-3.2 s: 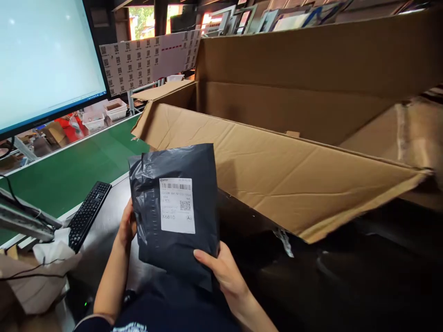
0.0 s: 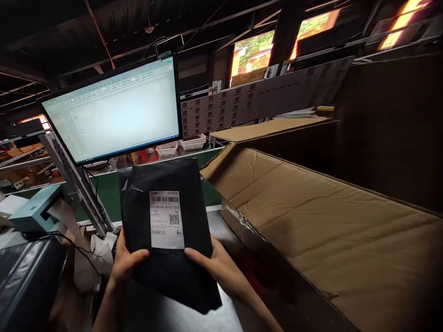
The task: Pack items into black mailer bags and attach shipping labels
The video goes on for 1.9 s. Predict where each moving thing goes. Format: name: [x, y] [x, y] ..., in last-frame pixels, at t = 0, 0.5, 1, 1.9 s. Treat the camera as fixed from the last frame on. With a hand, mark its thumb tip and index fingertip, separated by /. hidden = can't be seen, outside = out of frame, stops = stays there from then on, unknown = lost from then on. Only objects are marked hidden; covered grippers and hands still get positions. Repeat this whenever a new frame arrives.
black mailer bag with white label: [168, 231] [170, 241] [167, 254] [163, 250]
left hand: [146, 247]/[134, 220] [146, 255]/[139, 229] [131, 239]/[137, 232] [130, 238]/[133, 233]
right hand: [185, 244]/[182, 224] [185, 258]/[184, 248] [180, 265]/[181, 256] [177, 261]/[173, 251]

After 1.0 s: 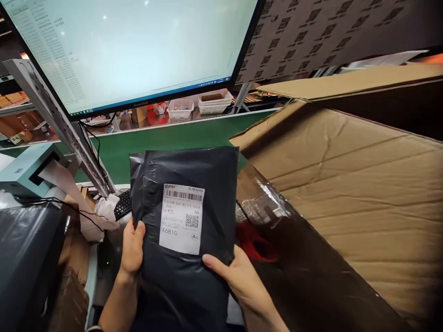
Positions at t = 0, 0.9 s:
black mailer bag with white label: [186, 235] [179, 229]
right hand: [203, 250]/[199, 233] [199, 245]/[189, 227]

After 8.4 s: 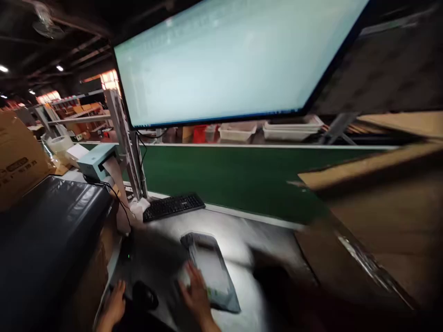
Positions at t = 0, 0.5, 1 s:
black mailer bag with white label: [211, 270] [208, 267] [203, 265]

